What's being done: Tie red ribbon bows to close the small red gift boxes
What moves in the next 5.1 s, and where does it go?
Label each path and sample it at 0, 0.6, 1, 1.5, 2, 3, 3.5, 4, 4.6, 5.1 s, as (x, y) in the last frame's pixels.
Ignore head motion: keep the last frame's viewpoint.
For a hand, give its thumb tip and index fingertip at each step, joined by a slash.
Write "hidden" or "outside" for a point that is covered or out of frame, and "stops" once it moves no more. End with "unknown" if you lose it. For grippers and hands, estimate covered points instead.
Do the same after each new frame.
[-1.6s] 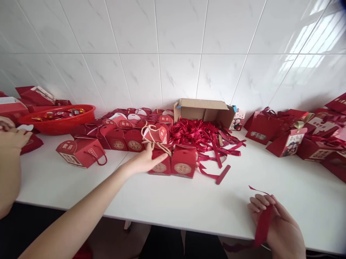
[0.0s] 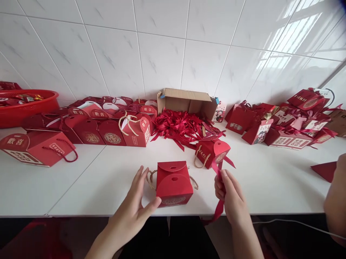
small red gift box with gold rope handles: (174, 184) (176, 188) (177, 188) (177, 188) (177, 189) (174, 189) (172, 192) (172, 198) (176, 200) (176, 199)
red satin ribbon: (220, 189) (205, 190) (192, 190) (189, 191) (196, 212) (193, 186) (188, 198) (169, 175) (166, 176) (164, 177)
left hand: (153, 192)/(147, 167) (167, 186)/(175, 173) (172, 182)/(182, 175) (175, 176)/(179, 181) (176, 180)/(185, 173) (170, 170)/(173, 157) (155, 168)/(157, 166) (156, 174)/(156, 169) (164, 171)/(161, 177) (161, 174)/(159, 183)

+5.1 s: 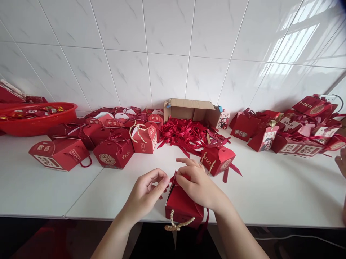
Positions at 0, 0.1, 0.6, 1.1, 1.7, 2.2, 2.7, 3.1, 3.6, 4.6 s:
red satin ribbon: (172, 181) (173, 180) (181, 184) (185, 185) (192, 185) (186, 184) (187, 188) (188, 185) (185, 187) (188, 191)
left hand: (169, 178)/(167, 187) (172, 179)/(170, 186) (133, 180)/(128, 184) (163, 194)/(169, 202) (161, 173)/(160, 176) (150, 181)/(147, 184) (150, 179)/(149, 183) (141, 162)/(136, 163) (153, 146)/(145, 143) (165, 139)/(160, 130)
right hand: (177, 176)/(178, 191) (178, 176)/(178, 190) (219, 203)/(215, 216) unknown

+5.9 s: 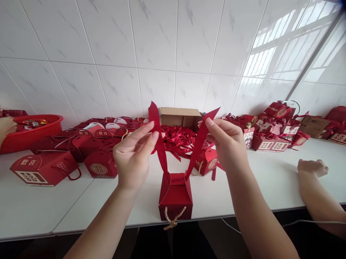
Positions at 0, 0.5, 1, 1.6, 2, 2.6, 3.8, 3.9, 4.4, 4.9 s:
small red gift box with gold rope handles: (176, 197) (176, 197) (176, 197) (176, 197) (176, 197) (176, 197) (175, 189) stops
red satin ribbon: (165, 164) (165, 160) (182, 135) (176, 155) (170, 153) (171, 155) (174, 183) (174, 183) (175, 182) (174, 180)
left hand: (158, 136)/(149, 125) (160, 125)/(148, 112) (180, 136)/(167, 126) (170, 149)/(173, 141) (172, 148)/(173, 142) (163, 143)/(167, 134) (168, 182)/(162, 175) (168, 181)/(161, 179) (161, 179)/(150, 190) (166, 180)/(162, 174)
right hand: (207, 120)/(202, 130) (204, 117)/(200, 125) (178, 138)/(172, 136) (182, 147)/(171, 149) (183, 152)/(171, 158) (184, 152)/(172, 152) (184, 172)/(191, 183) (185, 173)/(192, 185) (190, 179)/(197, 188) (198, 177)/(197, 185)

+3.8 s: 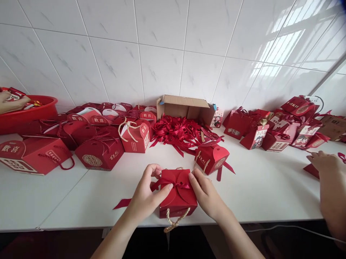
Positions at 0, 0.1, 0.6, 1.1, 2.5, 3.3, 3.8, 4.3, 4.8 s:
small red gift box with gold rope handles: (177, 194) (177, 193) (177, 193) (177, 193) (178, 204) (173, 204) (173, 205) stops
left hand: (169, 182)/(162, 174) (169, 182)/(161, 178) (161, 179)/(147, 191) (166, 182)/(162, 173) (158, 195)/(147, 203) (160, 181)/(162, 175) (173, 182)/(171, 185) (168, 189)/(168, 192) (169, 186)/(169, 188)
right hand: (189, 173)/(195, 186) (190, 174)/(196, 188) (195, 183)/(202, 192) (206, 183)/(204, 192) (177, 182)/(179, 181) (173, 186)/(167, 188) (174, 188)/(167, 192) (176, 180)/(187, 174) (173, 187)/(170, 187)

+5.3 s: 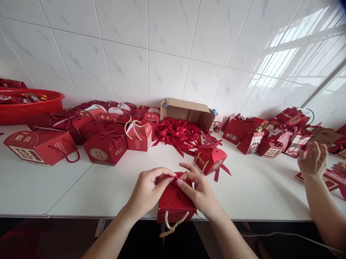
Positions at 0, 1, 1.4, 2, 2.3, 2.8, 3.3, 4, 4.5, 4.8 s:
red satin ribbon: (176, 180) (180, 188) (184, 193) (183, 195) (182, 196) (180, 195) (180, 195) (181, 200) (180, 199) (176, 187)
left hand: (171, 176)/(175, 178) (172, 182)/(175, 185) (171, 182)/(174, 187) (172, 178)/(174, 184) (168, 177)/(171, 185) (165, 178)/(169, 176) (170, 178)/(171, 180) (166, 174)/(170, 178) (161, 171)/(167, 177) (162, 175)/(169, 178)
right hand: (176, 179)/(176, 187) (190, 182)/(184, 181) (186, 189)/(183, 171) (183, 181)/(177, 177) (189, 185)/(173, 190) (193, 192)/(171, 197) (189, 192)/(171, 199) (190, 192)/(170, 199) (189, 190)/(171, 199) (190, 185)/(180, 182)

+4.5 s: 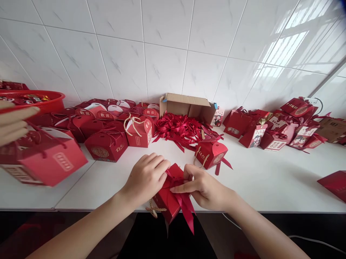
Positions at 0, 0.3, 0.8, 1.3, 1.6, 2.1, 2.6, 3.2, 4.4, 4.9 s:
small red gift box with gold rope handles: (169, 194) (171, 195) (171, 194) (171, 194) (171, 193) (173, 194) (174, 195) stops
red satin ribbon: (179, 193) (174, 182) (175, 183) (176, 182) (176, 180) (175, 181) (177, 183) (178, 182) (178, 180) (180, 179)
left hand: (160, 167)/(166, 172) (160, 170)/(168, 173) (167, 186)/(164, 182) (171, 178)/(160, 190) (172, 180)/(162, 178) (168, 170)/(166, 177) (174, 179)/(164, 179) (179, 176)/(173, 181) (178, 177)/(164, 180) (179, 179)/(165, 182)
right hand: (188, 185)/(170, 193) (189, 179)/(178, 177) (183, 176)/(179, 174) (184, 176)/(184, 178) (184, 175)/(184, 178) (184, 176)/(184, 179) (184, 175)/(184, 178) (185, 170)/(188, 174) (184, 164)/(190, 174) (195, 171)/(189, 164)

